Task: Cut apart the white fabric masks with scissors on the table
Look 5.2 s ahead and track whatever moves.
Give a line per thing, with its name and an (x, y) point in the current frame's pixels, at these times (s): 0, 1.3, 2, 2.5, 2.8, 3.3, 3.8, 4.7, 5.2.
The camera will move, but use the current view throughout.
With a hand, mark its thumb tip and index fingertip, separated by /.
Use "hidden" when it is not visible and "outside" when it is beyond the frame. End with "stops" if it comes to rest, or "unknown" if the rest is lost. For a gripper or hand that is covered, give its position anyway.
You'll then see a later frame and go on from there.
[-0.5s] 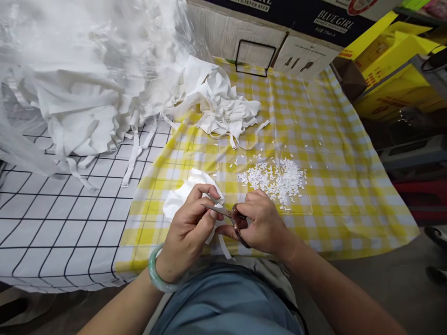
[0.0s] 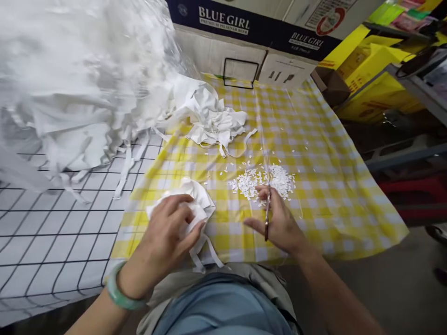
metal scissors: (268, 205) (183, 148) (235, 67) (206, 102) (160, 133) (216, 211) (232, 243) (188, 201) (221, 217)
white fabric mask: (192, 203) (203, 102) (207, 83) (218, 106) stops
white fabric mask: hidden hidden hidden hidden (93, 126) (154, 208) (180, 218) (167, 229) (179, 225)
left hand: (201, 220)/(195, 219) (102, 166)/(96, 185) (199, 109)/(198, 107) (125, 132)/(117, 137) (90, 147)/(95, 156) (155, 262)/(158, 255) (155, 166)/(166, 165) (149, 256)/(162, 240) (185, 256)/(194, 265)
right hand: (241, 216)/(254, 196) (181, 154)/(184, 147) (218, 74)/(220, 68) (193, 102)/(202, 93) (134, 146)/(157, 141) (206, 220)/(214, 217) (232, 247)/(233, 247) (177, 206)/(173, 202) (201, 223)/(205, 218)

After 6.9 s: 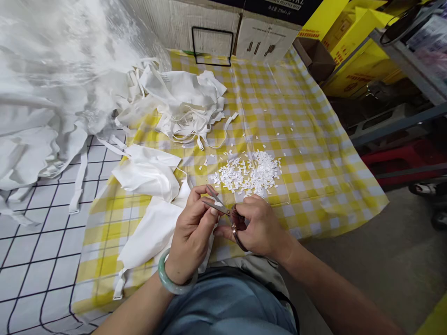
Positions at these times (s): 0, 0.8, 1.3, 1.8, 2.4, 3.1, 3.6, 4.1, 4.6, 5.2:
metal scissors: (231, 215) (219, 176) (190, 171) (191, 201) (221, 211) (217, 211) (216, 248) (207, 218) (218, 218) (223, 216)
white fabric mask: (164, 228) (172, 232) (147, 248) (127, 239) (131, 245) (160, 237) (141, 246) (152, 243) (141, 238) (151, 230)
left hand: (216, 206)/(222, 220) (174, 267)/(169, 287) (150, 167)/(165, 169) (148, 261)/(186, 248) (168, 257)/(177, 259) (147, 256)/(158, 242) (172, 261)/(181, 269) (163, 251)/(181, 253) (191, 215)/(201, 231) (201, 210)/(214, 220)
right hand: (216, 226)/(239, 228) (198, 184)/(213, 176) (158, 200)/(180, 185) (163, 206)/(164, 201) (178, 209)/(184, 205) (197, 210)/(186, 208) (192, 221)/(183, 234) (175, 242)/(187, 230) (203, 241)/(228, 227) (209, 233)/(232, 225)

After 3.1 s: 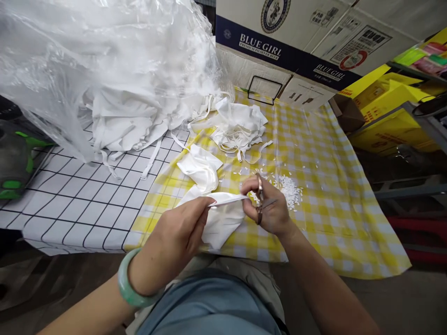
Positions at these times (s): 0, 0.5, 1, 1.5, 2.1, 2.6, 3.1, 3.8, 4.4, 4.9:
metal scissors: (260, 205) (259, 226) (246, 210) (249, 216) (251, 217) (256, 217) (268, 222) outside (239, 148) (235, 207)
white fabric mask: (217, 210) (208, 210) (209, 213) (204, 207) (210, 204) (214, 204) (223, 212) (268, 51) (240, 116) (240, 116)
white fabric mask: (200, 167) (200, 167) (200, 167) (200, 167) (200, 167) (200, 167) (200, 167) (200, 167) (206, 174) (200, 180)
left hand: (213, 217)/(218, 212) (228, 225)/(233, 233) (226, 216)/(234, 223) (238, 204)/(242, 217) (243, 203)/(250, 214) (251, 204)/(256, 215) (218, 215)/(220, 222) (192, 117)/(201, 113) (189, 190)/(190, 204) (218, 196)/(225, 205)
right hand: (242, 202)/(240, 195) (241, 206)/(241, 209) (220, 220)/(227, 215) (236, 229)/(255, 226) (239, 226)/(257, 226) (246, 220)/(263, 228) (247, 229)/(258, 206) outside/(290, 25) (212, 171)/(219, 165) (218, 215)/(235, 208)

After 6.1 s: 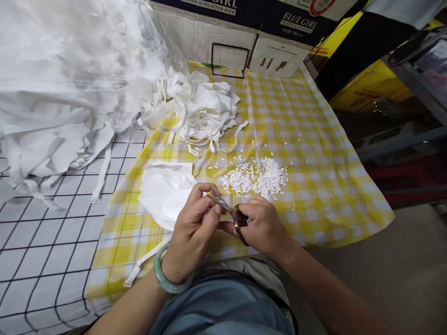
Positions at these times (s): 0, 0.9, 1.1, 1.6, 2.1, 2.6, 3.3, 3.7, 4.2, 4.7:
metal scissors: (233, 213) (213, 184) (195, 208) (192, 202) (204, 204) (210, 206) (218, 212) (219, 214) (243, 209) (172, 220)
white fabric mask: (168, 192) (160, 185) (157, 191) (147, 201) (153, 197) (152, 196) (160, 200) (160, 200) (175, 203) (171, 210)
left hand: (219, 205)/(227, 217) (188, 214)/(183, 223) (167, 241)/(159, 254) (164, 233)/(177, 240) (167, 214)/(174, 239) (183, 199)/(196, 214) (194, 204)/(202, 223) (198, 206)/(206, 223) (227, 198)/(229, 218) (165, 206)/(166, 206)
right hand: (218, 222)/(244, 228) (202, 197)/(209, 188) (191, 213)/(183, 208) (174, 212)/(174, 205) (180, 223)/(187, 218) (189, 226)/(203, 213) (206, 226)/(227, 221) (209, 223)/(229, 222) (232, 212)/(256, 222) (187, 216)/(178, 211)

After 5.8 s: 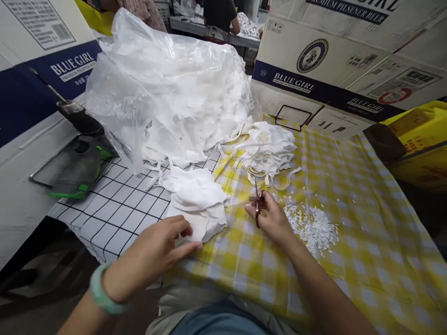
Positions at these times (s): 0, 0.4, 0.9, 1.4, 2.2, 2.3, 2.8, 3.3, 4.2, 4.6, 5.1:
metal scissors: (258, 200) (223, 193) (250, 183) (273, 194) (269, 241) (272, 265) (282, 231) (293, 256) (291, 256) (294, 254) (324, 249)
bunch of white fabric masks: (196, 194) (194, 202) (211, 199) (215, 188) stops
white fabric mask: hidden hidden hidden hidden (220, 231) (223, 234) (219, 232) (236, 224) (244, 222) (246, 221) (244, 227)
left hand: (203, 240)/(194, 239) (170, 180)/(180, 167) (202, 172)/(204, 173) (246, 251)/(246, 247) (243, 284)/(241, 283) (240, 275)/(242, 262) (281, 269)/(293, 284) (290, 237)/(291, 251) (293, 239)/(291, 251) (298, 238)/(298, 251) (304, 279)/(305, 277)
right hand: (247, 206)/(253, 199) (222, 201)/(225, 195) (238, 189)/(249, 184) (255, 196)/(265, 193) (244, 247)/(256, 238) (243, 265)/(251, 251) (253, 252)/(250, 247) (280, 267)/(299, 274) (277, 261)/(298, 271) (282, 258)/(301, 274) (304, 247)/(305, 249)

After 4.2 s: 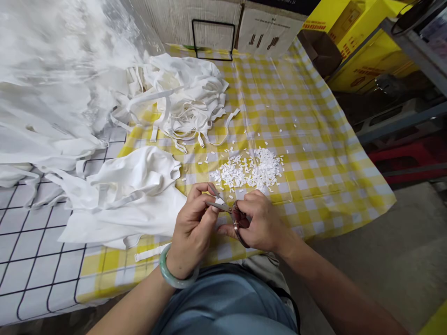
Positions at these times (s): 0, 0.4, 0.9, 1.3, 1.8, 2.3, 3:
metal scissors: (233, 214) (237, 210) (261, 193) (196, 204) hidden (180, 182) (194, 212)
white fabric mask: (133, 221) (135, 219) (152, 220) (155, 228) (59, 267) (149, 251) (156, 234)
left hand: (219, 203)/(221, 216) (225, 199)/(229, 212) (235, 241)/(236, 238) (120, 205)/(124, 216) (2, 276)/(71, 270) (130, 205)/(152, 218) (160, 209)/(176, 220)
right hand: (218, 227)/(241, 225) (223, 221)/(246, 224) (241, 201)/(248, 199) (171, 217)/(185, 197) (7, 174)/(77, 143) (159, 208)/(182, 196) (175, 239)/(207, 224)

